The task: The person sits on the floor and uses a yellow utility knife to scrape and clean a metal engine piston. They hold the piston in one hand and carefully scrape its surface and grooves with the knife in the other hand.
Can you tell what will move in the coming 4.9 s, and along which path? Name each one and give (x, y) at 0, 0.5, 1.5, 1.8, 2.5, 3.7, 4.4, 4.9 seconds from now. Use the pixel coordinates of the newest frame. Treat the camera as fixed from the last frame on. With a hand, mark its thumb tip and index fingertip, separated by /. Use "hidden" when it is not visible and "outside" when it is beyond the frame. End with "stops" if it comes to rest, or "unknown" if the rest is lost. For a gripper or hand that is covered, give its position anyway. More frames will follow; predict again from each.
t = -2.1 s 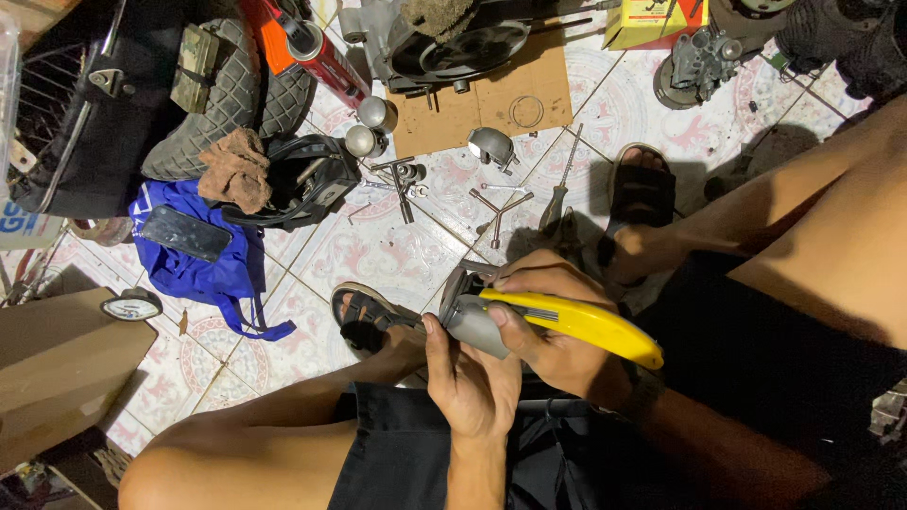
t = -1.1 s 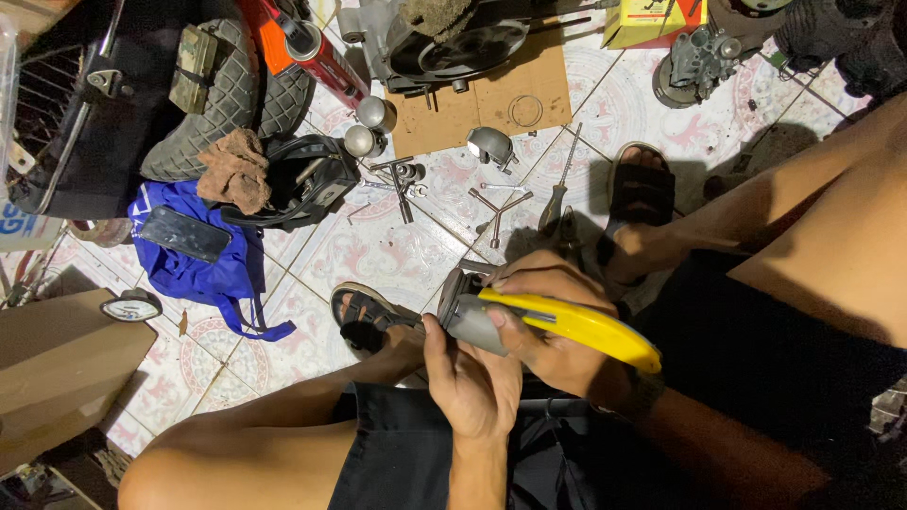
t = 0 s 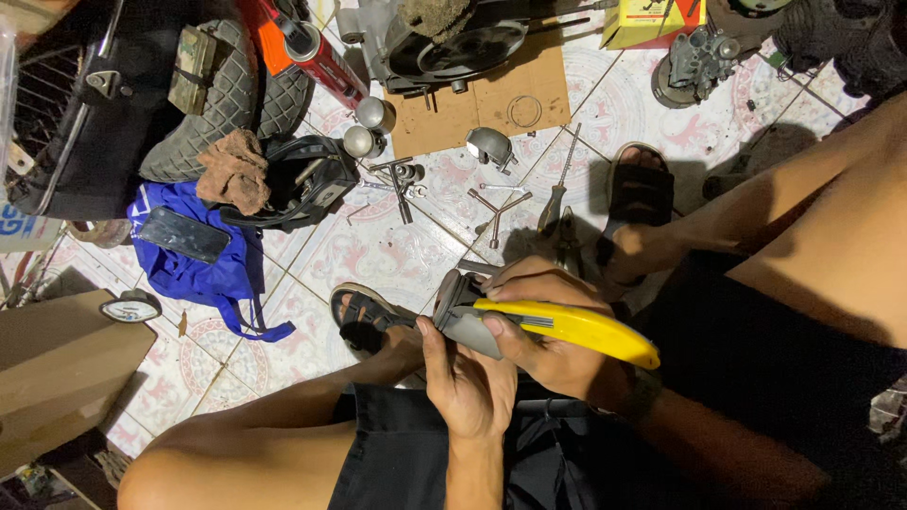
left hand: (424, 331)/(459, 285) (426, 328)/(470, 284) (426, 328)/(462, 283) (425, 328)/(466, 284) (426, 327)/(459, 284) (413, 329)/(440, 282) (414, 330)/(444, 287) (415, 331)/(446, 286)

